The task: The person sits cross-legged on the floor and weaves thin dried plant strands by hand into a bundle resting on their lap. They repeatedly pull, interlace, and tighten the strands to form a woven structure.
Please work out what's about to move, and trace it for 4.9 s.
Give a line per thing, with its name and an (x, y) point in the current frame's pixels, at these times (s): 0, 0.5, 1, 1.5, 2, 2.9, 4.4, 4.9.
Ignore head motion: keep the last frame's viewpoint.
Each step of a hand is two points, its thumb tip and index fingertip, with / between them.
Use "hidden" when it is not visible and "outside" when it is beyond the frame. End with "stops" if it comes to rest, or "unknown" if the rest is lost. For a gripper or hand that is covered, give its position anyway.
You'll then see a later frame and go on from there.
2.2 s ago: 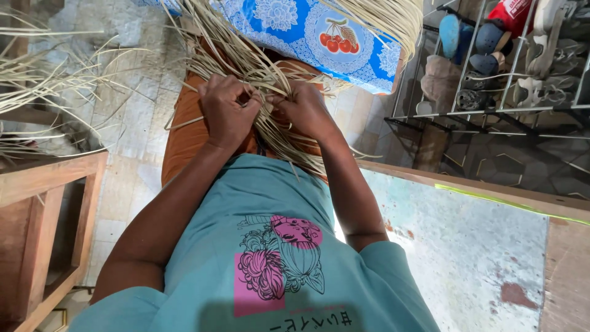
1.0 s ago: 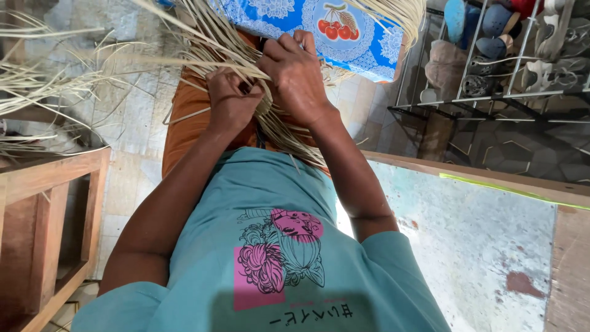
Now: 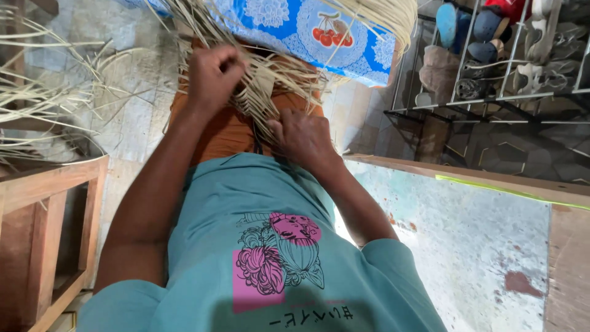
woven bundle of dried plant strands: (261, 83) (263, 86) (262, 84) (265, 83) (265, 88) (271, 84) (255, 84) (249, 91)
left hand: (244, 58)/(245, 60) (193, 1)/(186, 9) outside (267, 62)/(240, 89) (263, 68)/(247, 73) (252, 73)/(251, 87) (239, 87)/(236, 91) (238, 85)/(239, 90)
right hand: (270, 122)/(285, 122) (333, 162)/(336, 177) (335, 171)/(338, 164) (277, 60)/(266, 48) (260, 67)/(257, 68) (181, 197)/(177, 182) (247, 96)/(271, 113) (246, 74)/(241, 74)

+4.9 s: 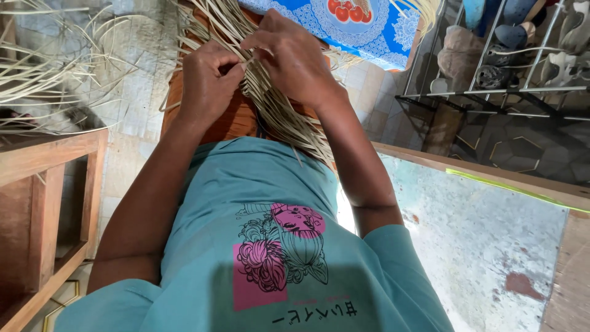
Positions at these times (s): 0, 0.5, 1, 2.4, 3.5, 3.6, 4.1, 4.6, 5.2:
woven bundle of dried plant strands: (255, 70) (254, 76) (260, 76) (262, 75) (267, 76) (269, 72) (266, 73) (268, 67) (270, 66)
left hand: (243, 62)/(244, 67) (247, 63)/(245, 70) (247, 65)/(247, 67) (254, 59)/(254, 65) (260, 59)/(251, 66) stops
right hand: (253, 50)/(247, 50) (249, 76)/(258, 77) (258, 61)/(278, 69) (246, 50)/(251, 50) (259, 50)/(263, 59) (256, 45)/(264, 58) (254, 42)/(258, 45) (269, 76)/(274, 83) (268, 70)/(270, 70)

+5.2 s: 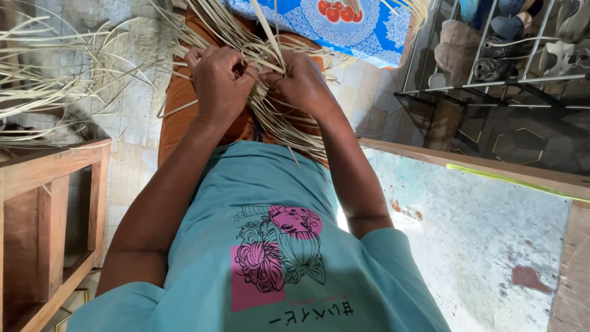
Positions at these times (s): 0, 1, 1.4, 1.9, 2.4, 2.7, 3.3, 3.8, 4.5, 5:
woven bundle of dried plant strands: (263, 70) (262, 74) (263, 78) (266, 68) (263, 79) (264, 81) (267, 72) (272, 86) (270, 80) (264, 65)
left hand: (251, 61)/(240, 74) (249, 62)/(237, 79) (253, 60)/(239, 77) (258, 53)/(238, 73) (222, 12)/(230, 16) outside (239, 89)/(246, 119) (230, 26)/(231, 45) (237, 13)/(209, 9) (250, 42)/(241, 52)
right hand: (261, 74)/(262, 74) (265, 52)/(273, 52) (272, 36)/(271, 45) (274, 66)/(314, 11) (282, 113)/(286, 116) (306, 138)/(304, 134) (254, 108)/(287, 101) (279, 124)/(280, 116) (281, 114)/(277, 108) (279, 103)/(273, 79)

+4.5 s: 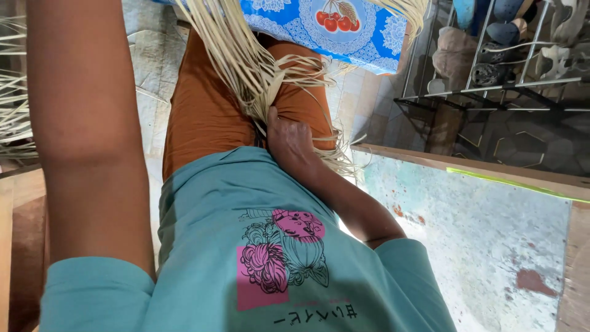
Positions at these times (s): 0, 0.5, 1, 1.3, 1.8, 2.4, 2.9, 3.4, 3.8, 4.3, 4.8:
woven bundle of dried plant strands: (267, 92) (262, 78) (268, 64) (266, 70) (267, 74) (269, 73) (277, 74) (268, 76) stops
left hand: (235, 32)/(209, 28) (247, 58)/(239, 67) (258, 62)/(253, 75) (259, 68)/(254, 64) (264, 68)/(261, 63) (264, 69)/(246, 86) (266, 78)/(239, 92) (253, 72)/(258, 77) (223, 84)/(209, 103) (229, 53)/(210, 66) (254, 80)/(252, 83)
right hand: (279, 125)/(275, 119) (277, 114)/(271, 91) (254, 102)/(268, 103) (250, 107)/(272, 112) (273, 63)/(268, 63) (247, 41)/(260, 51) (199, 91)/(186, 87) (274, 63)/(274, 87) (255, 84)/(288, 99) (259, 92)/(291, 108) (258, 91)/(287, 106)

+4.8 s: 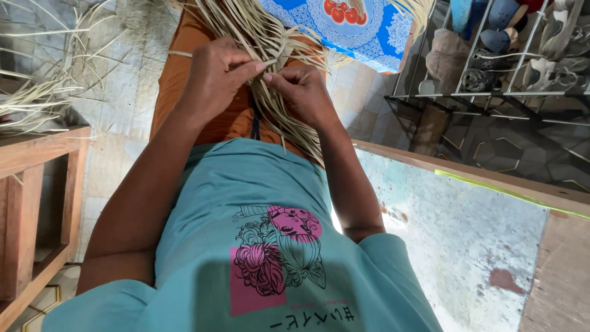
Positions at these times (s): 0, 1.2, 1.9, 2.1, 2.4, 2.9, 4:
woven bundle of dried plant strands: (276, 57) (274, 59) (274, 58) (273, 58) (270, 63) (268, 63) (258, 68)
left hand: (261, 63)/(258, 66) (259, 74)/(258, 72) (257, 75)/(258, 77) (258, 74)/(257, 77) (254, 70)/(253, 74) (253, 70)/(252, 73) (257, 67)/(259, 65)
right hand: (265, 76)/(296, 94) (269, 75)/(265, 76) (267, 78)/(264, 80) (266, 79)/(263, 80) (298, 63)/(285, 77) (310, 58)/(304, 59) (244, 52)/(247, 55)

